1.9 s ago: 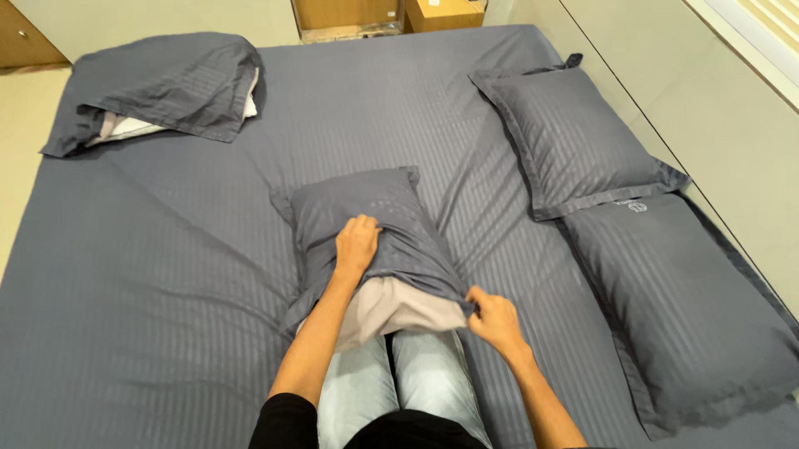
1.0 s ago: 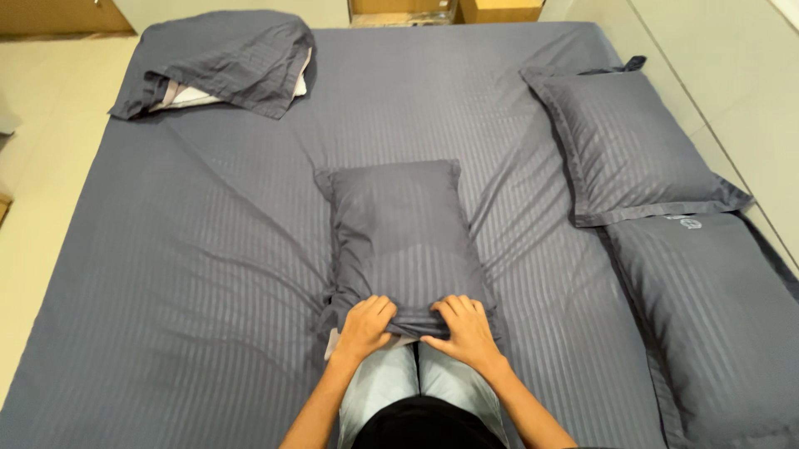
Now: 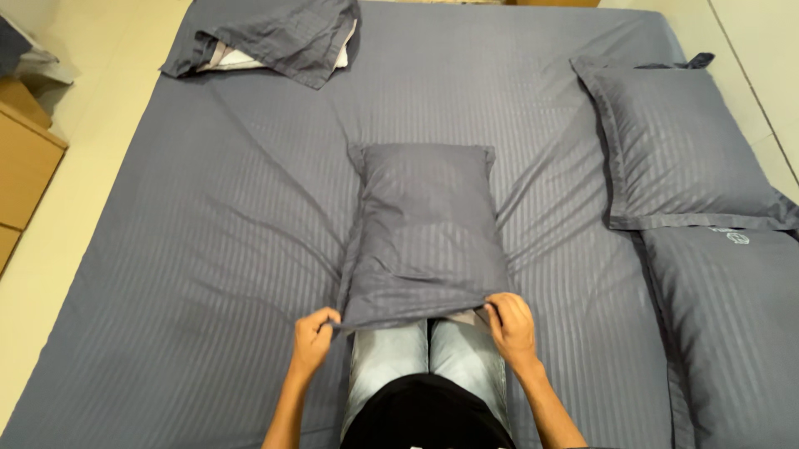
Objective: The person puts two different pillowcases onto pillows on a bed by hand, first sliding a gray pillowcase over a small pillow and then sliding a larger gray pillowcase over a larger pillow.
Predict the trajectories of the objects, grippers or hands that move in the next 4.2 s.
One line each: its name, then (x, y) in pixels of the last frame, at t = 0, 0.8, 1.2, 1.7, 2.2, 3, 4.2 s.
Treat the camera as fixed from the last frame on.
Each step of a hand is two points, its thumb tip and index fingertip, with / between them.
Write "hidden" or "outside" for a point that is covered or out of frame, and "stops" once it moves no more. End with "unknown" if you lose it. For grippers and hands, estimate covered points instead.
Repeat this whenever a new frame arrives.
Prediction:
gray pillowcase with logo: (427, 234) (426, 250) (422, 240) (437, 174) (404, 141) (388, 172) (393, 158)
beige pillow: (459, 318) hidden hidden (441, 202) (420, 95) (406, 117) (408, 77)
left hand: (327, 327)/(336, 321) (350, 342)/(353, 327) (359, 312)/(351, 291) (306, 150)/(318, 143) outside (356, 135)/(352, 115) (290, 72)/(289, 50)
right hand: (485, 311)/(489, 305) (512, 347)/(511, 333) (498, 325)/(498, 318) (582, 203)/(578, 182) (621, 37)/(631, 27) (473, 143)/(483, 134) (500, 114)/(510, 112)

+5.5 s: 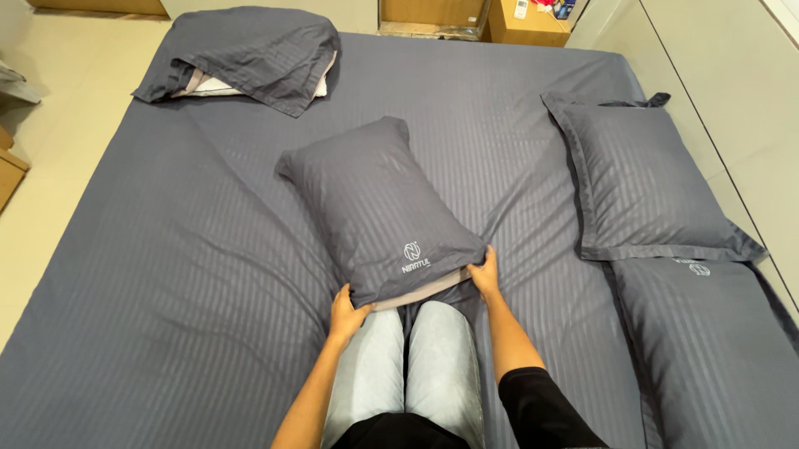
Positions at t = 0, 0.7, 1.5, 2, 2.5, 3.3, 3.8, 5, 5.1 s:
gray pillowcase with logo: (375, 210) (367, 204) (372, 232) (368, 220) (369, 218) (345, 253) (317, 256) (661, 127) (712, 138)
beige pillow: (418, 293) (397, 279) (389, 298) hidden hidden hidden hidden hidden hidden
left hand: (372, 305)/(348, 283) (327, 282)/(318, 288) (303, 327)/(292, 315) (292, 295)/(276, 289) (359, 271)/(348, 264) (336, 301)/(321, 298) (285, 312)/(261, 325) (614, 54)/(626, 25) (626, 79)/(636, 54)
right hand: (463, 261)/(488, 237) (468, 243)/(452, 247) (496, 275)/(490, 283) (452, 244)/(448, 241) (418, 283)/(419, 259) (381, 313)/(387, 312) (392, 205)/(414, 178) (683, 229)/(689, 229) (683, 236)/(709, 247)

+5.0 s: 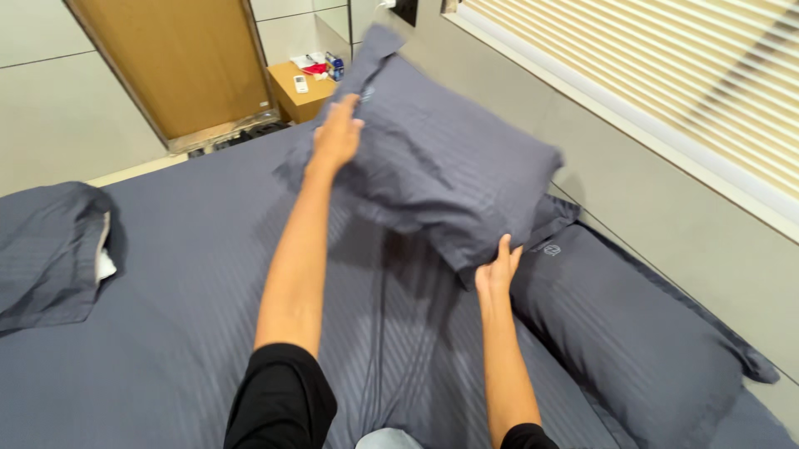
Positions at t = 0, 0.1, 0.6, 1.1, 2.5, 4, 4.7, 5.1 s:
gray pillowcase with logo: (437, 162) (480, 154) (495, 157) stops
plain gray pillowcase: (44, 249) (44, 249) (44, 249) (44, 249) outside outside (97, 299) (129, 343)
beige pillow cover: outside outside outside outside (107, 233) (134, 245) (227, 315) (261, 370)
white dotted pillow: (106, 266) (106, 266) (106, 266) (106, 266) outside (96, 293) (182, 380) outside
left hand: (361, 120)/(355, 93) (384, 136)/(379, 112) (245, 307)/(222, 296) (127, 353)/(84, 359) (124, 346)/(89, 344) (127, 342)/(89, 342) (163, 373)/(162, 374) (201, 421)/(190, 412)
right hand: (504, 235)/(511, 228) (509, 237)/(533, 234) (389, 276)/(402, 259) (211, 300)/(216, 264) (84, 273)/(98, 274) (107, 285)/(122, 283) (192, 358)/(219, 362) (215, 417)/(232, 407)

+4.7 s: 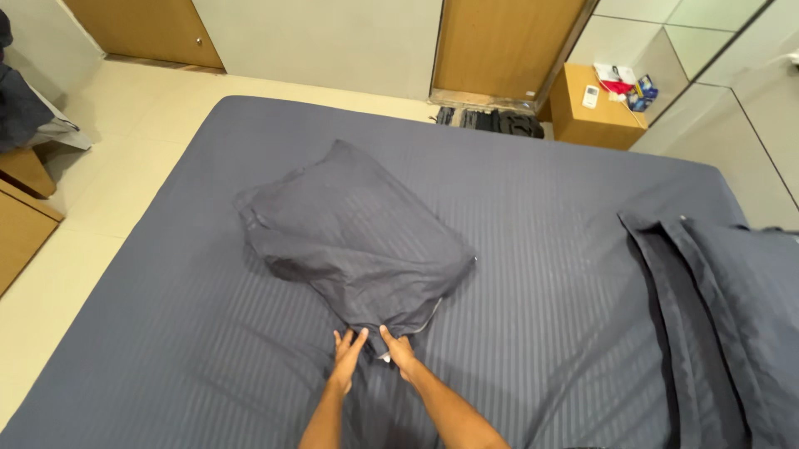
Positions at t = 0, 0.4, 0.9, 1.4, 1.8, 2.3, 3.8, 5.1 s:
plain gray pillowcase: (356, 237) (371, 295) (384, 381) outside (379, 433) (366, 397) outside outside
beige pillow cover: (431, 314) (446, 401) outside outside outside outside outside outside
white dotted pillow: (385, 357) outside outside outside outside stops
left hand: (363, 330)/(354, 323) (378, 402)/(366, 380) outside outside outside outside outside outside
right hand: (381, 327)/(392, 341) (385, 404)/(391, 397) outside outside outside (508, 436)/(507, 433) outside outside

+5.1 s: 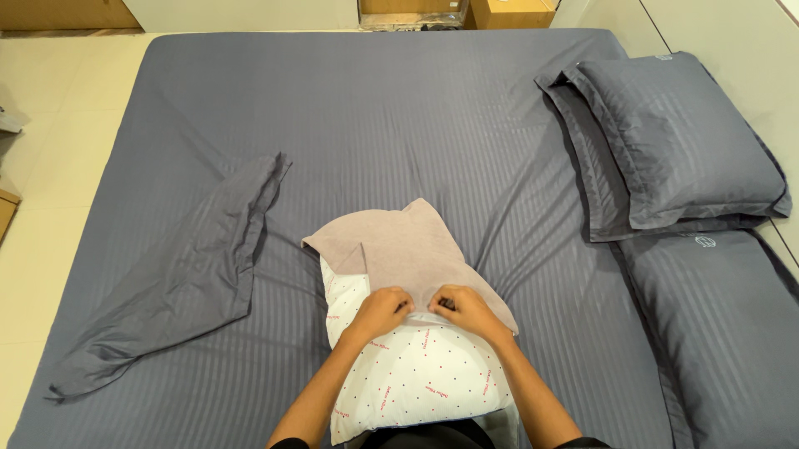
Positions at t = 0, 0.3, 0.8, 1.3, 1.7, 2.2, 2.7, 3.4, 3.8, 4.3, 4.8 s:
beige pillow cover: (406, 259) (400, 250) (400, 244) (388, 210) (336, 56) (365, 157) (365, 154) (361, 148) (367, 154) stops
white dotted pillow: (412, 355) (412, 355) (412, 355) (412, 355) (412, 355) (412, 355) (369, 243) (372, 249) (383, 271) (390, 276) (401, 263)
left hand: (411, 313)/(411, 310) (407, 278)/(396, 290) (407, 286)/(393, 264) (305, 175)/(291, 169) (206, 23)/outside (325, 229)/(317, 217) (340, 187)/(334, 186) (340, 210)/(336, 203) (359, 238)/(355, 234) (358, 226)/(341, 212) (340, 226)/(337, 213)
right hand: (433, 309)/(433, 307) (427, 288)/(427, 282) (423, 274)/(421, 268) (466, 178)/(473, 176) (475, 26)/(484, 1) (441, 199)/(451, 190) (335, 252)/(354, 217) (361, 227)/(374, 229) (376, 227)/(383, 200) (401, 215)/(406, 209) (434, 203)/(442, 194)

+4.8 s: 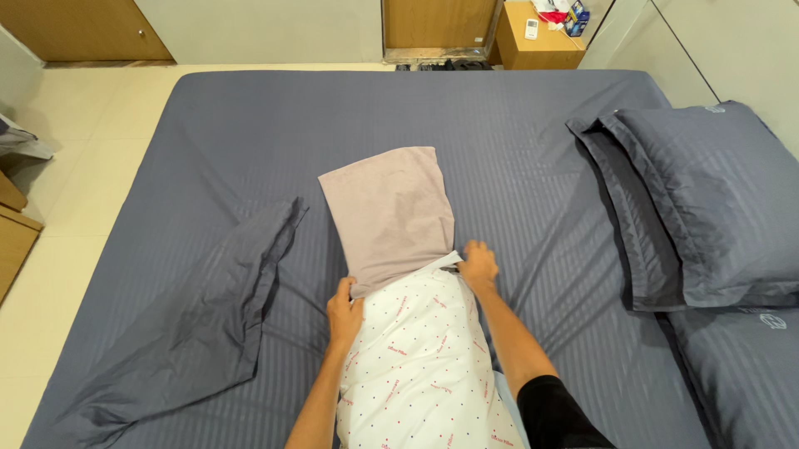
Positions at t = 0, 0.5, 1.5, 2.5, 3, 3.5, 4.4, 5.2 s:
beige pillow cover: (393, 215) (393, 209) (390, 224) (395, 224) (406, 232) (414, 240) (409, 247) (407, 256)
white dotted pillow: (418, 362) (418, 362) (418, 362) (418, 362) (418, 362) (418, 362) (417, 382) (430, 425)
left hand: (359, 295)/(356, 280) (358, 294)/(349, 275) (404, 284)/(400, 271) (393, 278)/(390, 259) (363, 297)/(354, 284) (362, 315)/(359, 304) (366, 325)/(358, 316) (356, 337)/(346, 320)
right hand: (458, 263)/(467, 254) (449, 263)/(450, 263) (452, 271)/(452, 270) (472, 286)/(473, 275) (486, 298)/(494, 285) (479, 316)/(478, 304) (456, 337)/(456, 335) (460, 339)/(461, 335)

